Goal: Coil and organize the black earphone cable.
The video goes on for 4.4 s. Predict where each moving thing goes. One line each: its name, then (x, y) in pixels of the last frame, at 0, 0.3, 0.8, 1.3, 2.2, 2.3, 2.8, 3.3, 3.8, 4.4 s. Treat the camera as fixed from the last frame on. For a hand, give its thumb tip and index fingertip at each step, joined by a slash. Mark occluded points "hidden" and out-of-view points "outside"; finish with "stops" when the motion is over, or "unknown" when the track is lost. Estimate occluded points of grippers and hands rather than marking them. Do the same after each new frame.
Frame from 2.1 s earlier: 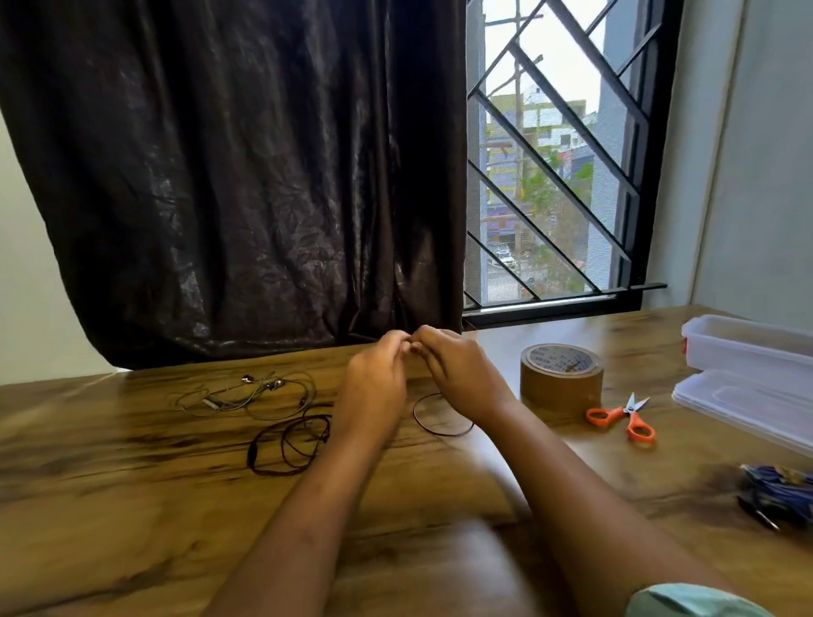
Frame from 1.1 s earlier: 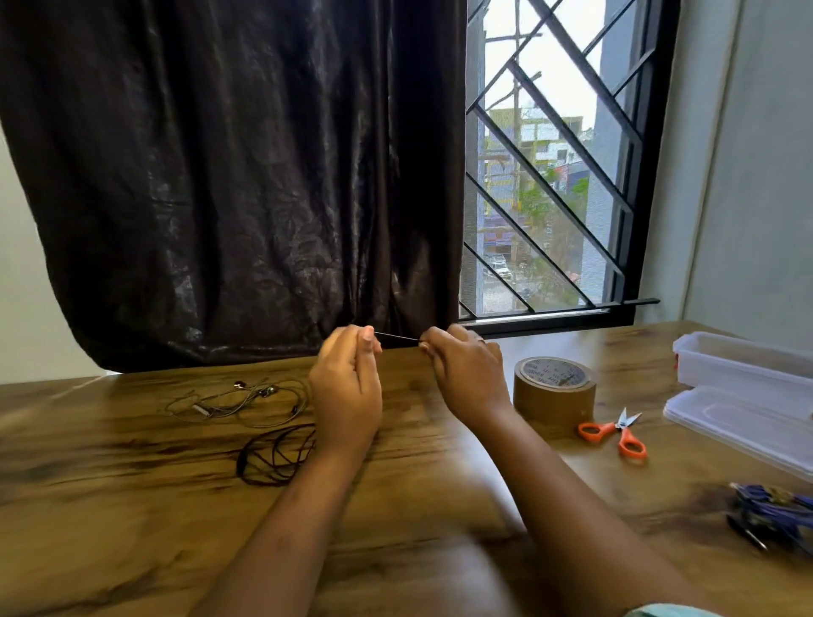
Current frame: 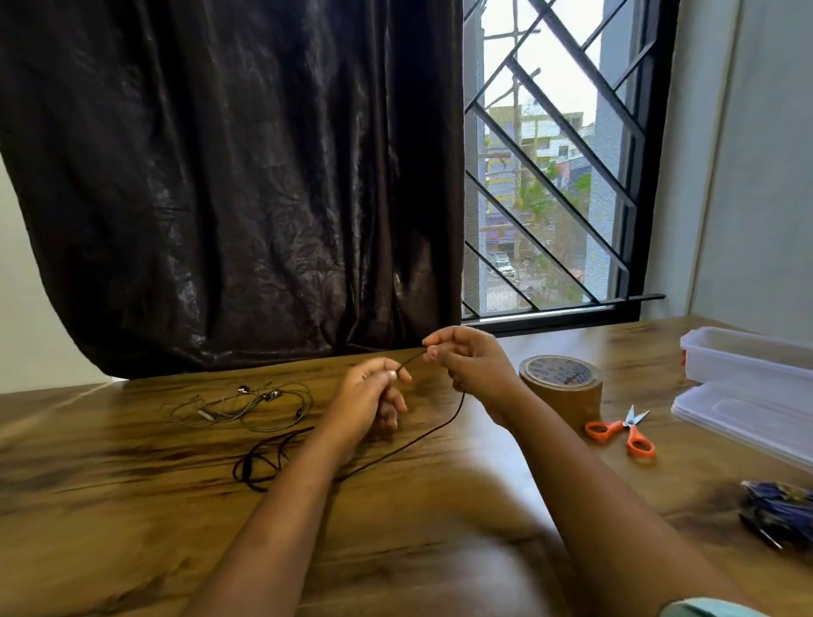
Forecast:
black earphone cable: (368, 445) (366, 438) (405, 407) (356, 363) (381, 352) (347, 346) (398, 391) (356, 357) (390, 396) (347, 375)
left hand: (390, 370)/(409, 383) (377, 341)/(388, 355) (381, 373)/(395, 373) (348, 333)/(361, 316) (375, 325)/(388, 297) (334, 319)/(333, 289) (401, 361)/(430, 367) (343, 333)/(351, 313) (402, 369)/(430, 386) (344, 345)/(368, 344)
right hand: (431, 351)/(424, 345) (410, 375)/(399, 379) (438, 328)/(433, 333) (369, 397)/(368, 396) (391, 393)/(381, 398) (373, 395)/(372, 410) (423, 344)/(423, 350) (369, 400)/(367, 410) (422, 350)/(419, 352) (374, 393)/(378, 403)

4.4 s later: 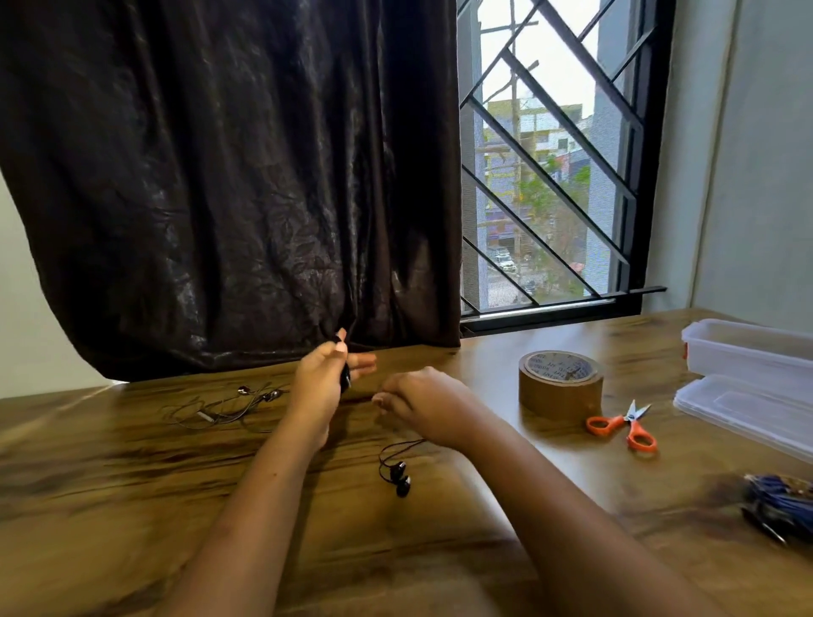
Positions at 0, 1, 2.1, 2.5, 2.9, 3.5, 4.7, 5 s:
black earphone cable: (346, 374) (343, 373) (390, 387) (384, 385) (380, 384) (382, 390) (421, 438) (430, 435)
left hand: (342, 344)/(366, 343) (333, 341)/(338, 326) (378, 343)/(393, 361) (377, 345)/(408, 342) (374, 348)/(382, 371) (369, 354)/(386, 365) (402, 405)/(404, 411) (411, 401)/(409, 405)
right hand: (373, 392)/(377, 401) (351, 415)/(352, 424) (391, 373)/(380, 372) (384, 363)/(372, 377) (389, 370)/(379, 379) (387, 390)/(372, 389) (402, 420)/(410, 388) (468, 373)/(460, 365)

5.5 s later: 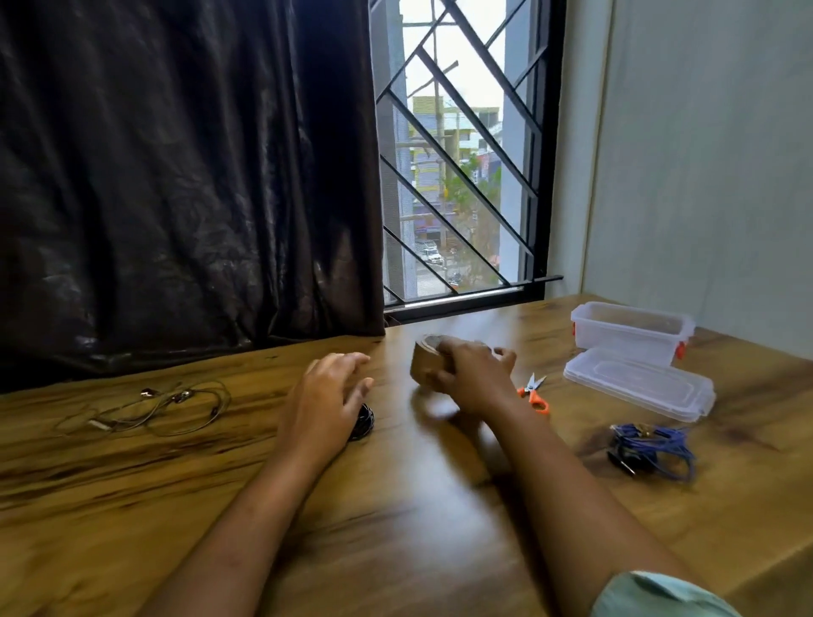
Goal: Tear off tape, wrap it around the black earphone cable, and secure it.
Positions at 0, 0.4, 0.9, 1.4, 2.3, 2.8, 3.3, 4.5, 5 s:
brown tape roll: (437, 363) (378, 369) (386, 374) (381, 377) (382, 373) (390, 375) (387, 375) (398, 369) (400, 370)
left hand: (370, 376)/(369, 357) (405, 394)/(367, 316) (396, 380)/(374, 322) (367, 360)/(371, 339) (366, 363)/(368, 366) (378, 350)/(384, 353) (370, 354)/(367, 348) (374, 361)/(364, 358) (373, 381)/(355, 359)
right hand: (434, 366)/(429, 348) (375, 361)/(373, 351) (404, 382)/(375, 354) (401, 385)/(377, 355) (380, 387)/(377, 351) (398, 349)/(397, 323) (391, 362)/(397, 311) (397, 355)/(391, 317) (409, 368)/(385, 333)

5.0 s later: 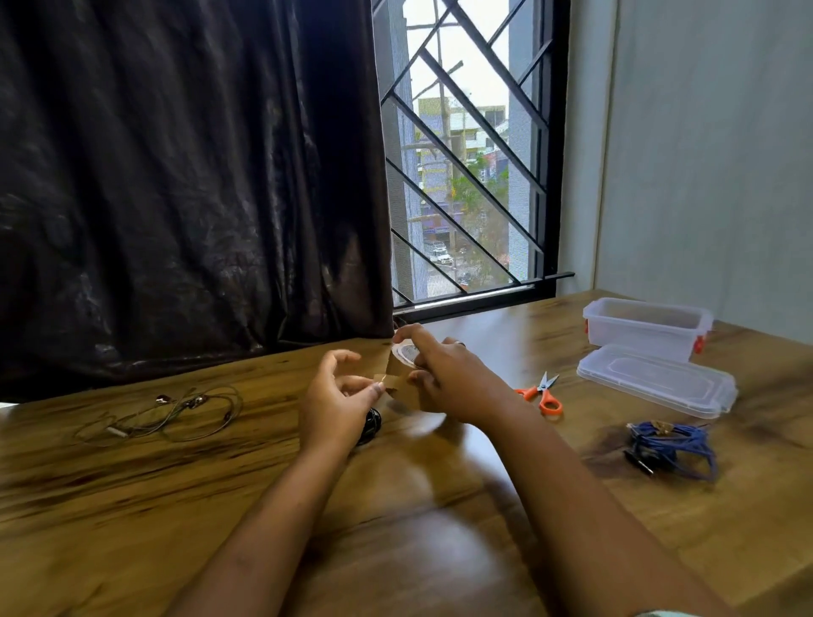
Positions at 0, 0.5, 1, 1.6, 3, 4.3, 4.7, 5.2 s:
brown tape roll: (409, 371) (415, 389) (419, 380) (426, 390) stops
orange-handled scissors: (541, 394) (541, 394) (541, 394) hidden (432, 339) (470, 383) (433, 386) (424, 395)
left hand: (382, 382)/(364, 361) (389, 388)/(384, 398) (402, 398)/(393, 410) (402, 405)/(406, 385) (408, 396)/(398, 403) (395, 410)/(387, 414) (394, 417)/(392, 420) (387, 417)/(390, 419)
right hand: (418, 369)/(393, 334) (425, 375)/(407, 352) (427, 378)/(417, 362) (520, 418)/(513, 401) (446, 353)/(441, 336) (497, 410)/(469, 354) (456, 377)/(428, 355) (427, 368)/(415, 356)

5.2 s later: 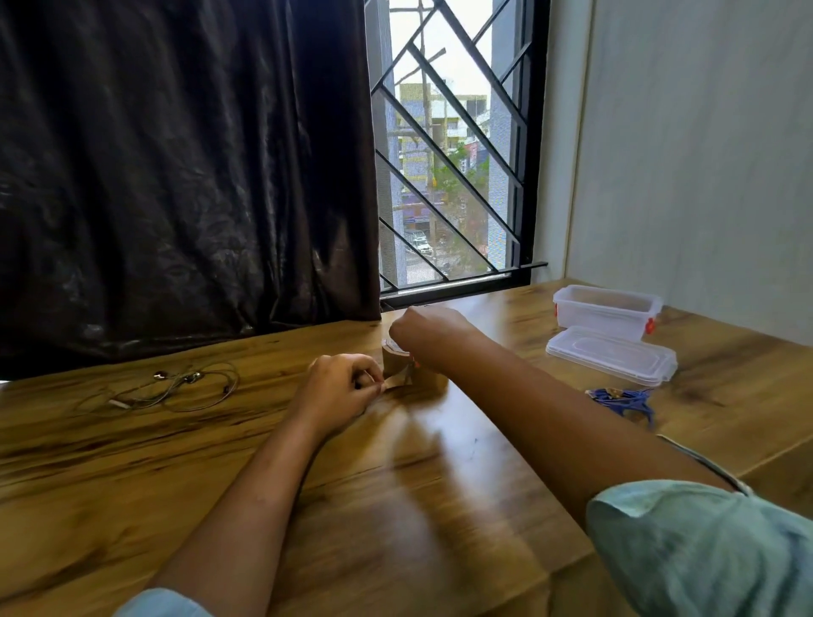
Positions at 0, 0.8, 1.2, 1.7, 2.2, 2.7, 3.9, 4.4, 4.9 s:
brown tape roll: (406, 360) (406, 360) (406, 360) (406, 360) (426, 357) (429, 355) (445, 344) stops
orange-handled scissors: (414, 363) (444, 349) (459, 313) (486, 378) (489, 374) stops
small strip of brown tape: hidden (370, 358) (372, 345) (392, 357) (391, 349) (392, 355) (356, 355) (359, 352) (363, 347)
left hand: (378, 387)/(381, 388) (363, 361)/(360, 363) (364, 366)/(367, 348) (381, 374)/(386, 359) (378, 375)/(385, 350) (380, 381)/(389, 358) (352, 354)/(353, 354) (358, 354)/(355, 352) (336, 374)/(327, 361)
right hand: (416, 342)/(404, 332) (453, 336)/(434, 327) (455, 336)/(467, 301) (481, 385)/(500, 376) (433, 341)/(446, 330) (433, 372)/(446, 343) (359, 353)/(354, 349) (366, 351)/(361, 345) (371, 338)/(365, 340)

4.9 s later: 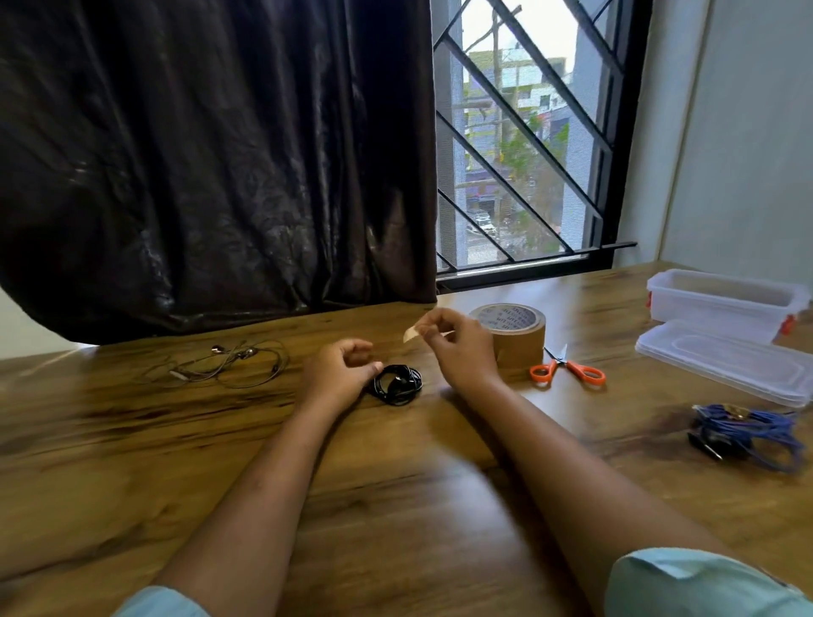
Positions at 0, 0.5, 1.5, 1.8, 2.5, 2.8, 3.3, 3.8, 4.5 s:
black earphone cable: (396, 384) (394, 392) (396, 372) (399, 369) (404, 369) (404, 371) (408, 368) (406, 364) (404, 357)
small strip of brown tape: (413, 333) (394, 366) (399, 349) (408, 339) (407, 338) (404, 339) (406, 339) (409, 336) (406, 329)
left hand: (383, 361)/(375, 346) (392, 360)/(392, 362) (399, 343)/(402, 348) (403, 350)/(406, 341) (402, 340)/(406, 324) (402, 343)/(403, 315) (404, 340)/(399, 312) (402, 337)/(406, 308) (401, 331)/(408, 317)
right hand: (422, 324)/(416, 326) (397, 362)/(389, 363) (404, 337)/(395, 338) (413, 332)/(397, 323) (410, 336)/(402, 320) (405, 335)/(402, 321) (409, 331)/(403, 323) (408, 328)/(411, 326) (403, 329)/(403, 318)

